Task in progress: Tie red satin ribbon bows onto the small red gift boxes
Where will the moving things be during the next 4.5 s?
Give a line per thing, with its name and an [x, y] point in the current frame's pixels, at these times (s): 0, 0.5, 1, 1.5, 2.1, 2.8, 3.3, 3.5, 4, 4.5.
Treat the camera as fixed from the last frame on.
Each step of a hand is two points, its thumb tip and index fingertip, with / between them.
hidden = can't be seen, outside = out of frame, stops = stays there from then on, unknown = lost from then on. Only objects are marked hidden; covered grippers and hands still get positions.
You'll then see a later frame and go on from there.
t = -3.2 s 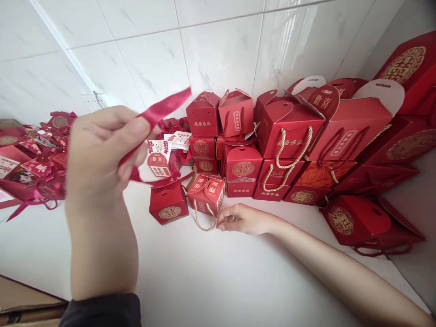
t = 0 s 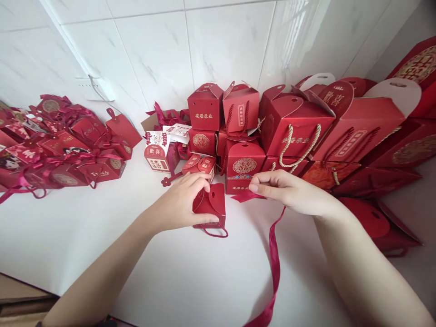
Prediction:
red satin ribbon: [274, 254] [269, 248] [268, 250] [273, 255] [273, 249] [273, 253] [275, 258] [274, 261] [276, 264] [276, 265]
small red gift box with dark red cord handles: [210, 208] [211, 206] [214, 211] [216, 213] [216, 212] [217, 213] [216, 216] stops
left hand: [217, 222]/[209, 197] [220, 220]/[213, 200] [221, 220]/[220, 196] [222, 221]/[222, 196] [223, 221]/[223, 195] [224, 221]/[224, 196] [214, 195]/[223, 198] [220, 193]/[222, 202] [222, 197]/[228, 197] [223, 198]/[228, 204]
right hand: [250, 188]/[262, 200] [233, 187]/[233, 190] [234, 183]/[231, 186] [246, 181]/[236, 187] [241, 192]/[231, 199] [240, 194]/[233, 200] [232, 197]/[225, 203] [232, 197]/[223, 203] [236, 195]/[228, 201] [238, 200]/[232, 208]

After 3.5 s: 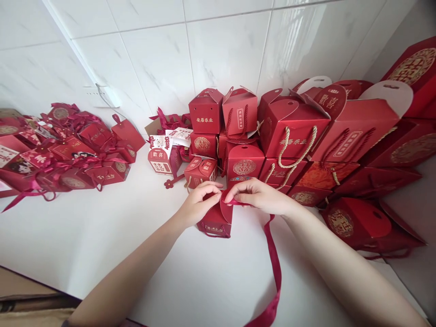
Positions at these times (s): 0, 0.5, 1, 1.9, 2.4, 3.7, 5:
red satin ribbon: [274, 259] [275, 261] [276, 262] [263, 257] [256, 254] hidden [217, 202]
left hand: [221, 193]/[223, 202] [223, 197]/[229, 197] [224, 198]/[229, 204] [210, 203]/[211, 193] [201, 199]/[208, 192] unknown
right hand: [232, 197]/[224, 203] [236, 195]/[228, 201] [239, 200]/[233, 208] [242, 178]/[244, 179] [220, 201]/[212, 206] [230, 189]/[228, 191] [229, 190]/[229, 192]

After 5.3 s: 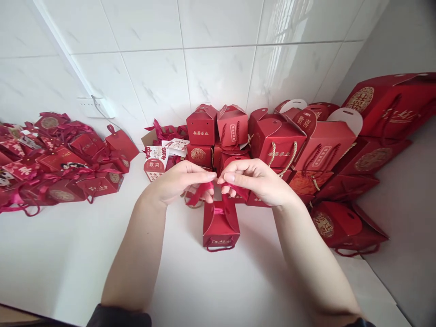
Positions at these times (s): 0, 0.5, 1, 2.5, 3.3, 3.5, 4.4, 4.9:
red satin ribbon: [219, 205] [216, 184] [216, 181] [233, 178] [255, 173] [239, 176] [248, 172] [245, 172]
small red gift box with dark red cord handles: [221, 226] [221, 226] [221, 226] [221, 226] [228, 228] stops
left hand: [218, 178]/[217, 192] [216, 157]/[216, 139] [225, 156]/[222, 159] [232, 193]/[238, 173] [234, 226]/[234, 205] [235, 228]/[236, 203] [233, 227]/[235, 213] [233, 224]/[234, 220]
right hand: [225, 177]/[221, 185] [240, 155]/[234, 159] [224, 162]/[226, 180] [250, 148]/[251, 155] [279, 139]/[279, 146] [254, 146]/[253, 152] [264, 143]/[268, 152] [260, 144]/[258, 154]

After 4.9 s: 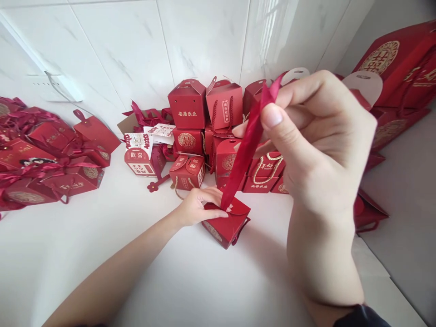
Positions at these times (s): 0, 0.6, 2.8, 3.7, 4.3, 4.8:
red satin ribbon: [244, 154] [242, 164] [213, 196] [217, 199] [231, 213] [221, 207]
small red gift box with dark red cord handles: [226, 223] [224, 227] [226, 229] [227, 230] stops
left hand: [228, 217]/[230, 212] [226, 217]/[229, 215] [223, 223]/[228, 220] [224, 224]/[228, 220] [225, 228]/[229, 226] [224, 231]/[229, 224]
right hand: [265, 110]/[262, 124] [270, 115]/[273, 126] [250, 224]/[243, 230] [219, 206]/[228, 205] [261, 178]/[264, 185] [215, 210]/[224, 215]

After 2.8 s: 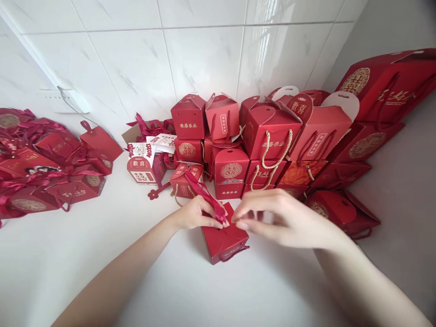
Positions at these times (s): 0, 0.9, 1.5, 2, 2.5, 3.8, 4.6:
red satin ribbon: [213, 203] [216, 206] [229, 219] [220, 213] [225, 217] [213, 218] [213, 213]
right hand: [247, 230]/[241, 236] [218, 212]/[227, 212] [258, 186]/[261, 192] [215, 216]/[223, 222] [222, 209]/[230, 213] [188, 203]/[197, 214] [225, 212]/[225, 211]

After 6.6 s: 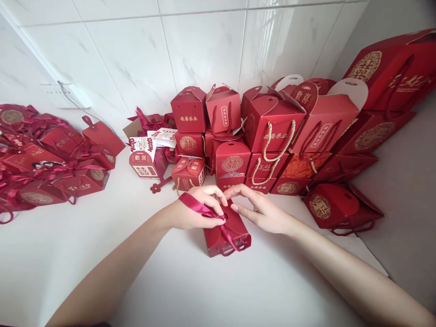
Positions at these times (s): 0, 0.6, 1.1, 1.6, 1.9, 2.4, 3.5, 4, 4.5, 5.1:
red satin ribbon: [219, 220] [215, 217] [217, 216] [221, 216] [223, 213] [228, 211] [226, 213] [223, 213] [221, 215] [219, 217]
left hand: [223, 222]/[224, 222] [219, 210]/[223, 211] [220, 210]/[224, 211] [220, 211]/[223, 213] [220, 209]/[223, 211] [221, 211]/[225, 211] [221, 211]/[225, 212] [206, 207]/[198, 216] [198, 212]/[192, 218] [153, 196]/[141, 231]
right hand: [234, 205]/[226, 200] [228, 209]/[224, 210] [233, 212]/[227, 202] [238, 208]/[240, 202] [233, 212]/[234, 201] [263, 197]/[257, 207] [229, 206]/[230, 217] [231, 209]/[240, 216] [236, 211]/[246, 216] [238, 215]/[239, 218]

